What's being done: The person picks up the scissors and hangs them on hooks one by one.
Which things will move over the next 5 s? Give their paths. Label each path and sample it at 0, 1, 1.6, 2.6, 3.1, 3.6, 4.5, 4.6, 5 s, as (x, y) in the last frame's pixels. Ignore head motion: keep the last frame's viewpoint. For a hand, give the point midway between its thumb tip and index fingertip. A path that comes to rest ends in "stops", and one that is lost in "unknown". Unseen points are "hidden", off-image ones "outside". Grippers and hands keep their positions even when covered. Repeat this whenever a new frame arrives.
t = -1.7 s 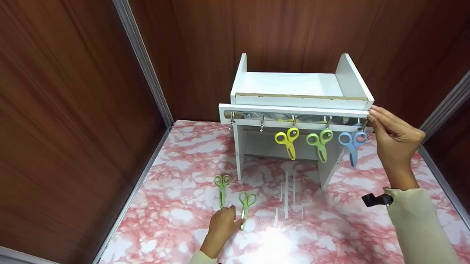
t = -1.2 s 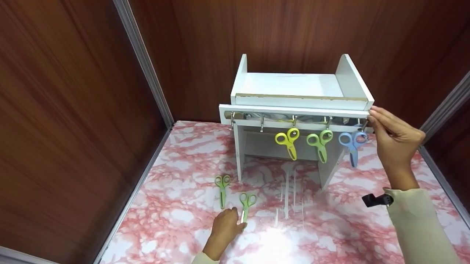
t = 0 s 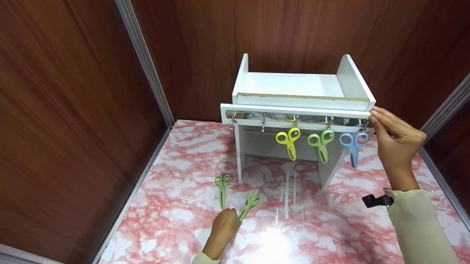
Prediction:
light green scissors: (248, 206) (249, 207) (253, 202) (257, 194) (258, 190) (260, 184) (259, 181) stops
left hand: (241, 219) (242, 222) (248, 219) (256, 210) (257, 206) (258, 201) (259, 197) stops

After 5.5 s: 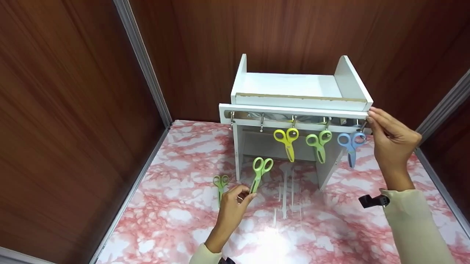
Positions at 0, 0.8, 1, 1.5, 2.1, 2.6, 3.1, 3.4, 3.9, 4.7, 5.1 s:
light green scissors: (258, 175) (257, 173) (257, 172) (256, 169) (255, 163) (254, 158) (253, 156) (253, 154) (252, 150) (252, 146) (253, 145)
left hand: (258, 192) (258, 189) (258, 188) (258, 185) (258, 181) (257, 176) (256, 173) (256, 171) (255, 169) (257, 165) (258, 164)

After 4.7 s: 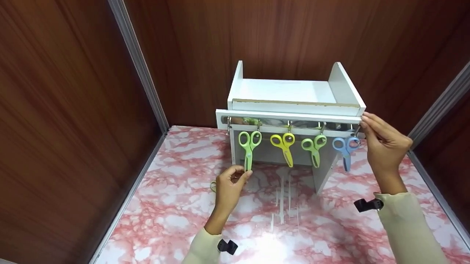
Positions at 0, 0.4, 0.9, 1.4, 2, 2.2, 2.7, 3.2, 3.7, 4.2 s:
left hand: (253, 170) (254, 169) (256, 170) (258, 173) (259, 175) (258, 178) (256, 183) (252, 188) (248, 189) (244, 191)

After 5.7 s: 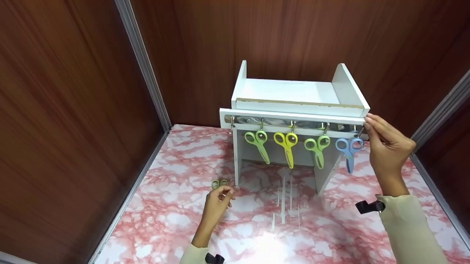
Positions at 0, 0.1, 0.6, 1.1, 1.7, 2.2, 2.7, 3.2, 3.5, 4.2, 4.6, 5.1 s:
left hand: (238, 188) (237, 189) (232, 186) (227, 185) (224, 188) (222, 192) (222, 195) stops

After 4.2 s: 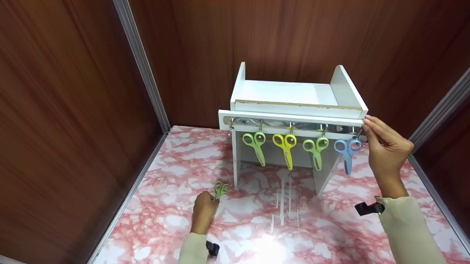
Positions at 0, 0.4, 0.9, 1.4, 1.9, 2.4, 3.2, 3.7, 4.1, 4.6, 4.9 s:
light green scissors: (219, 194) (218, 195) (220, 193) (219, 194) (218, 189) (219, 184) (219, 181) (220, 180) stops
left hand: (219, 199) (219, 200) (221, 200) (221, 200) (223, 193) (222, 189) (224, 185) (225, 183) (225, 182) stops

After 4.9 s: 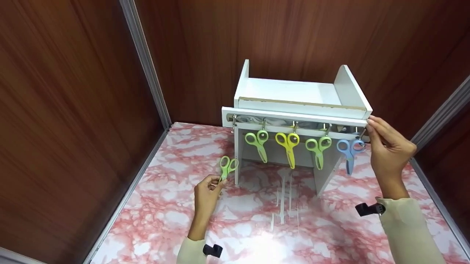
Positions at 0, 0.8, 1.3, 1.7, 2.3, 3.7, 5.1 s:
light green scissors: (225, 173) (226, 173) (227, 171) (227, 171) (229, 168) (228, 161) (220, 152)
left hand: (229, 177) (230, 177) (231, 176) (232, 175) (234, 173) (233, 165) (226, 156)

